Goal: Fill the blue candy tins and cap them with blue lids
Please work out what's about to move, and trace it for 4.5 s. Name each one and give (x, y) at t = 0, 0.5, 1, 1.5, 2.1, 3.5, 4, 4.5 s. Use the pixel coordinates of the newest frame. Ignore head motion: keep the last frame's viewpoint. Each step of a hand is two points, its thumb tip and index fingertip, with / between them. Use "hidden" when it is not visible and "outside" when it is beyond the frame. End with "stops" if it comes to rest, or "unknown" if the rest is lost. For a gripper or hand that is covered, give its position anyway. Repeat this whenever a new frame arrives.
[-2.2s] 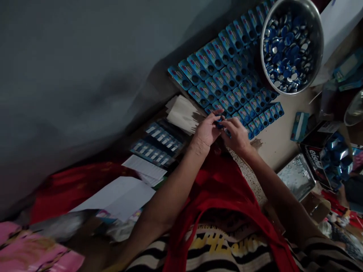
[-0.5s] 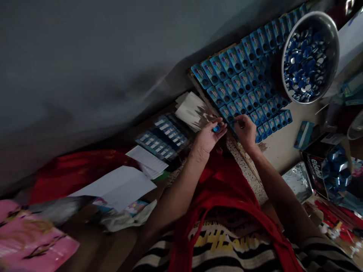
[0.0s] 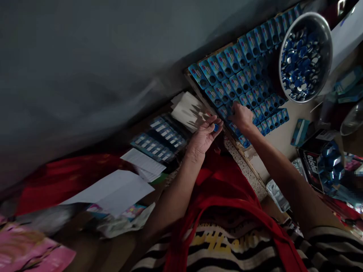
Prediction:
handful of blue lids: (216, 127) (224, 128) (220, 122) hidden hidden hidden hidden hidden
handful of blue lids: hidden hidden hidden hidden hidden (287, 69) (287, 80) (246, 97)
left hand: (216, 125)/(215, 118) (221, 126)/(217, 123) (220, 122)/(216, 117) (231, 128)/(226, 123) (220, 110)/(214, 108) (294, 56)/(296, 59) (299, 66)/(304, 69) (251, 85)/(254, 80)
right hand: (231, 117)/(231, 112) (231, 125)/(229, 127) (237, 114)/(238, 110) (229, 129)/(225, 129) (244, 111)/(241, 109) unknown

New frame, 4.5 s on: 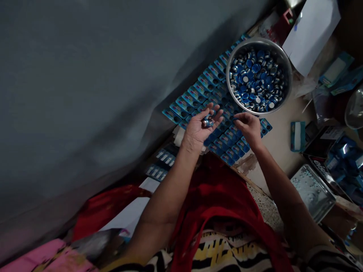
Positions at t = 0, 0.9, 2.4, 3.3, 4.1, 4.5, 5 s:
handful of blue lids: (208, 121) (196, 136) (206, 136) (196, 133) (189, 131) (192, 135) (182, 136)
left hand: (209, 109)/(211, 104) (197, 129)/(201, 127) (205, 122)/(207, 124) (195, 124)/(196, 123) (185, 122)/(190, 119) (193, 131)/(192, 124) (182, 131)/(183, 124)
right hand: (235, 122)/(233, 118) (226, 126)/(227, 122) (212, 132)/(207, 132) (216, 110)/(214, 108) (213, 111)/(211, 108) (198, 127)/(193, 125) (206, 117)/(205, 117)

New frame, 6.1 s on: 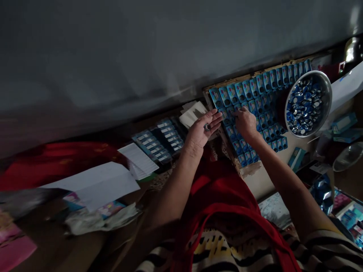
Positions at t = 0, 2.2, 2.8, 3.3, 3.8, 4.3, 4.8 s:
handful of blue lids: hidden hidden (299, 115) (301, 118) (279, 122) (198, 124) (202, 124)
left hand: (212, 116)/(215, 112) (304, 99)/(303, 90) (303, 100)/(304, 108) (306, 107)/(307, 109) (279, 110)/(284, 113) (191, 115)/(199, 108) (194, 114)/(204, 108)
right hand: (238, 116)/(232, 117) (298, 98)/(301, 89) (316, 108)/(302, 105) (337, 116)/(323, 115) (300, 129)/(299, 124) (222, 100)/(219, 99) (213, 108)/(212, 106)

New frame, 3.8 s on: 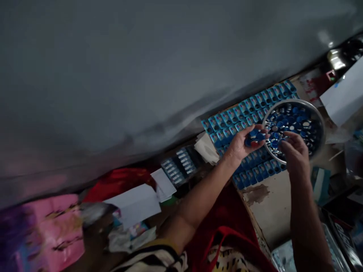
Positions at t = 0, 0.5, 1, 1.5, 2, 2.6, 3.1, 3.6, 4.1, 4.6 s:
handful of blue lids: (256, 137) (189, 147) (193, 148) (203, 144) (201, 135) (206, 135) (208, 134) (215, 145) (222, 141) (212, 136)
left hand: (253, 126)/(258, 127) (184, 141)/(190, 135) (187, 140)/(195, 135) (200, 137)/(205, 132) (197, 129)/(201, 123) (200, 127)/(206, 121) (203, 126)/(210, 121) (215, 135)/(217, 131) (221, 133)/(222, 130) (207, 128)/(214, 124)
right hand: (278, 141)/(280, 136) (211, 126)/(211, 126) (200, 134)/(200, 132) (217, 130)/(216, 128) (219, 124)/(219, 119) (224, 128)/(223, 126) (225, 120)/(226, 116) (219, 141)/(219, 140) (227, 139)/(226, 138) (231, 119)/(229, 119)

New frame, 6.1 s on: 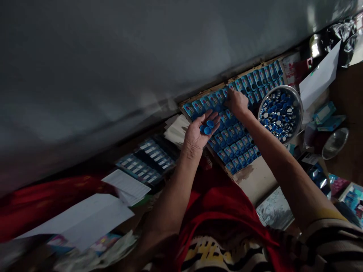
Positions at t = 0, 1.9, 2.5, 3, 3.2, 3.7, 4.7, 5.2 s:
handful of blue lids: (208, 127) (246, 145) (249, 162) (243, 155) (245, 153) (256, 150) (254, 150) (258, 151)
left hand: (203, 115)/(209, 109) (252, 145)/(246, 141) (258, 165)/(252, 162) (247, 152)/(247, 147) (252, 151)/(247, 146) (264, 146)/(255, 145) (264, 151)/(256, 147) (265, 150)/(257, 148)
right hand: (225, 102)/(225, 99) (256, 144)/(253, 140) (256, 163)/(254, 161) (273, 152)/(272, 150) (271, 148)/(270, 146) (269, 146)/(270, 143) (266, 149)/(263, 148) (264, 148)/(263, 145)

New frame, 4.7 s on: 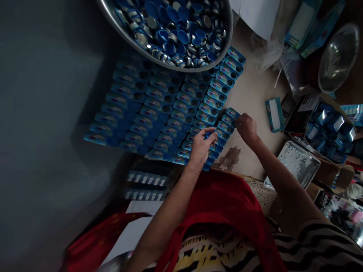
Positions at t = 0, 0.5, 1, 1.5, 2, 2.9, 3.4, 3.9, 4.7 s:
handful of blue lids: (209, 136) (216, 135) (214, 141) (210, 140) (206, 147) hidden hidden hidden hidden
handful of blue lids: hidden hidden hidden hidden hidden hidden (157, 15) (148, 6) (150, 96)
left hand: (220, 132)/(215, 130) (221, 129)/(216, 130) (217, 133)/(220, 133) (207, 128)/(215, 130) (210, 135)/(214, 136) (168, 25)/(170, 23) unknown
right hand: (237, 123)/(235, 123) (231, 124)/(228, 121) (235, 129)/(231, 127) (228, 127)/(225, 124) (230, 136)/(227, 135) (208, 48)/(203, 38) (161, 23)/(155, 6) outside (226, 107)/(220, 102)

